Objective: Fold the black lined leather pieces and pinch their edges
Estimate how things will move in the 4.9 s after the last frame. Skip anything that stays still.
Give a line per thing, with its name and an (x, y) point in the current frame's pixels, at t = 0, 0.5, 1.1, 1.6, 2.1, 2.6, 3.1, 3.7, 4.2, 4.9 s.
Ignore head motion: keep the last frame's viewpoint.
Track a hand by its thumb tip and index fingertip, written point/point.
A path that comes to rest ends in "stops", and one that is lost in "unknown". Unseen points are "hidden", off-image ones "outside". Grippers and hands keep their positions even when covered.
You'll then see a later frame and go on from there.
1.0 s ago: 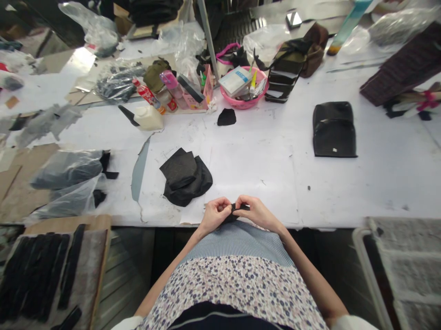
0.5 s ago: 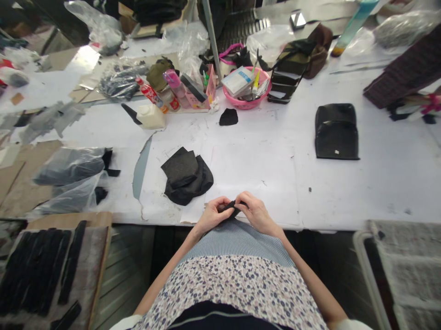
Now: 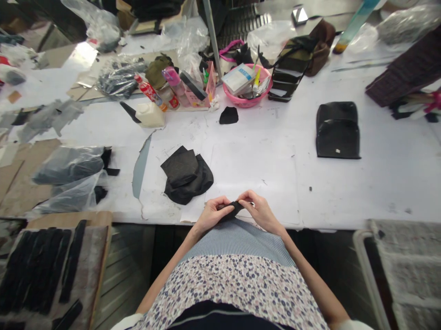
black lined leather piece: (233, 210) (232, 211) (231, 212) (231, 212) (229, 214) (227, 210) (224, 209) (222, 206) (222, 203) (223, 201)
left hand: (235, 209)/(233, 210) (234, 207)/(234, 207) (233, 205)/(234, 207) (233, 205)/(233, 208) (234, 207)/(230, 210) (227, 203)/(223, 207) (220, 199)/(216, 205) (210, 192)/(207, 198) (207, 190)/(203, 196) (207, 183)/(210, 188)
right hand: (240, 202)/(240, 203) (239, 207)/(241, 207) (236, 205)/(237, 205) (237, 206)/(238, 208) (236, 204)/(237, 207) (236, 206)/(237, 205) (237, 201)/(240, 204) (243, 195)/(247, 198) (248, 188)/(246, 193) (245, 182)/(244, 192)

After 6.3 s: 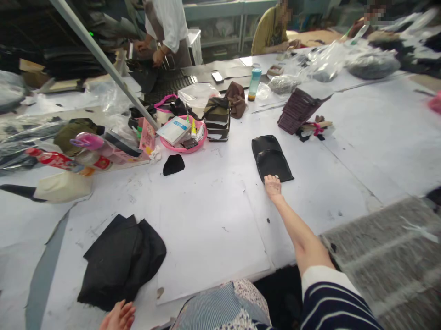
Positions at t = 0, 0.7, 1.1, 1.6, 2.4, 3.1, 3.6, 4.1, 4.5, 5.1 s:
black lined leather piece: (274, 167) (176, 286) outside outside outside outside outside outside outside outside
left hand: (129, 297)/(125, 302) (185, 270)/(184, 260) (164, 294)/(165, 273) (158, 300)/(152, 273) (154, 298)/(154, 292) (162, 312)/(164, 302) (148, 306)/(152, 304) (144, 298)/(160, 279) (129, 288)/(134, 273) (144, 279)/(141, 274)
right hand: (267, 179)/(264, 182) (186, 305)/(187, 291) (196, 243)/(202, 230) (189, 250)/(192, 248) (193, 278)/(196, 272) (181, 287)/(187, 284) (194, 270)/(201, 264) (182, 267)/(187, 259) (180, 264)/(179, 256) (169, 269)/(174, 251)

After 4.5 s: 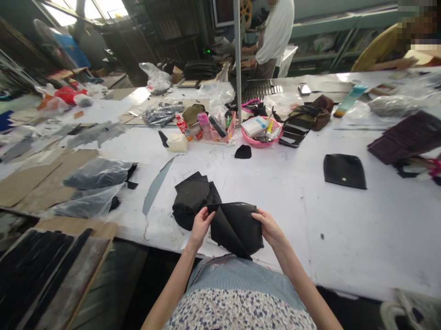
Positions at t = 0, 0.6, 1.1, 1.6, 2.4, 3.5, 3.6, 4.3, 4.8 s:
black lined leather piece: (236, 228) (228, 231) (225, 232) (224, 235) (223, 232) (225, 232) (225, 231) (229, 232) (234, 240)
left hand: (215, 212)/(214, 207) (223, 212)/(219, 210) (217, 219)/(213, 217) (214, 224)/(209, 222) (209, 222)/(204, 221) (201, 216)/(201, 225) (200, 217)/(199, 226) (202, 220)/(202, 221) (235, 229)/(232, 238)
right hand: (252, 215)/(249, 211) (237, 217)/(239, 210) (247, 216)/(245, 217) (247, 214)/(244, 216) (249, 217)/(253, 222) (250, 219)/(255, 224) (250, 220)/(255, 225) (246, 225)/(251, 228) (237, 235)/(243, 236)

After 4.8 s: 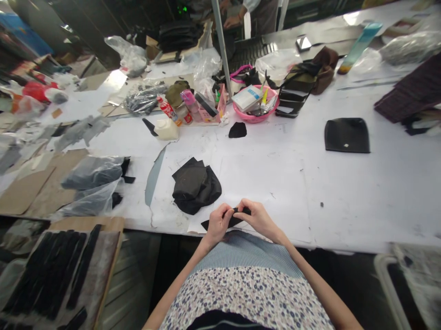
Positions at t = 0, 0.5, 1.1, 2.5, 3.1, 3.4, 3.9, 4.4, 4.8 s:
left hand: (232, 209)/(231, 218) (233, 209)/(232, 217) (235, 212)/(233, 216) (237, 216)/(236, 219) (240, 219)/(237, 218) (240, 220)/(237, 220) (242, 221)/(237, 221) (244, 224)/(236, 222) (245, 223)/(238, 224)
right hand: (235, 214)/(241, 215) (235, 218)/(239, 217) (236, 218)/(239, 220) (241, 222)/(241, 217) (242, 213)/(242, 215) (241, 216)/(242, 217) (243, 217)/(244, 219) (242, 222)/(243, 224) (243, 221)/(244, 219)

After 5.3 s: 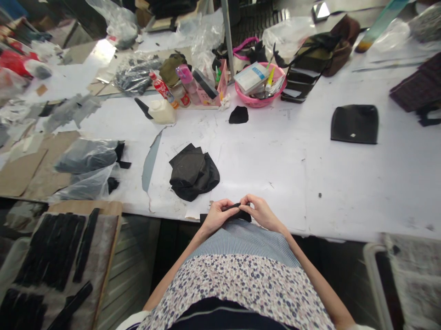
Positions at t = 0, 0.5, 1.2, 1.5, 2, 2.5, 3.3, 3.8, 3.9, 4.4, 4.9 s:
black lined leather piece: (235, 214) (235, 212) (229, 209) (226, 205) (225, 204) (227, 205) (227, 207) (229, 208) stops
left hand: (239, 209)/(237, 211) (235, 206)/(234, 207) (229, 201)/(226, 205) (216, 195)/(214, 201) (213, 194)/(211, 200) (217, 198)/(214, 199) (217, 201)/(212, 206) (216, 201)/(212, 206) (216, 201)/(212, 207) (214, 203)/(210, 208) (230, 205)/(229, 207)
right hand: (240, 206)/(242, 208) (241, 207)/(243, 208) (233, 204)/(238, 204) (243, 199)/(245, 200) (244, 195)/(247, 200) (243, 194)/(246, 199) (242, 202)/(246, 202) (241, 200)/(246, 202) (241, 199)/(245, 201) (237, 202)/(242, 203) (229, 205)/(234, 207)

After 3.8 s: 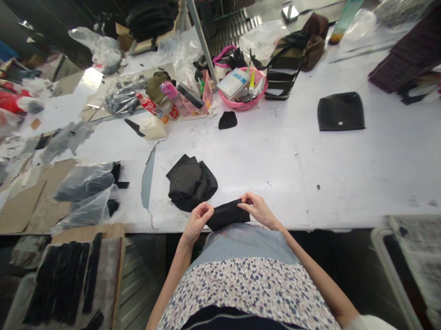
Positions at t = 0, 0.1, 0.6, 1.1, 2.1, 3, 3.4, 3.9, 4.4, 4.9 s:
black lined leather piece: (227, 214) (227, 215) (225, 214) (228, 217) (230, 217) (233, 218) (235, 218) (233, 218) stops
left hand: (214, 209)/(211, 215) (214, 210)/(211, 215) (212, 212)/(209, 217) (229, 211)/(228, 213) (232, 209)/(228, 212) (232, 211)/(229, 213) stops
right hand: (239, 204)/(244, 205) (238, 204)/(243, 205) (235, 207)/(241, 207) (227, 211)/(232, 212) (233, 214)/(235, 215) (233, 210)/(234, 207) (238, 210)/(237, 207) (235, 214)/(236, 214) (234, 209)/(236, 210) (233, 210)/(237, 211)

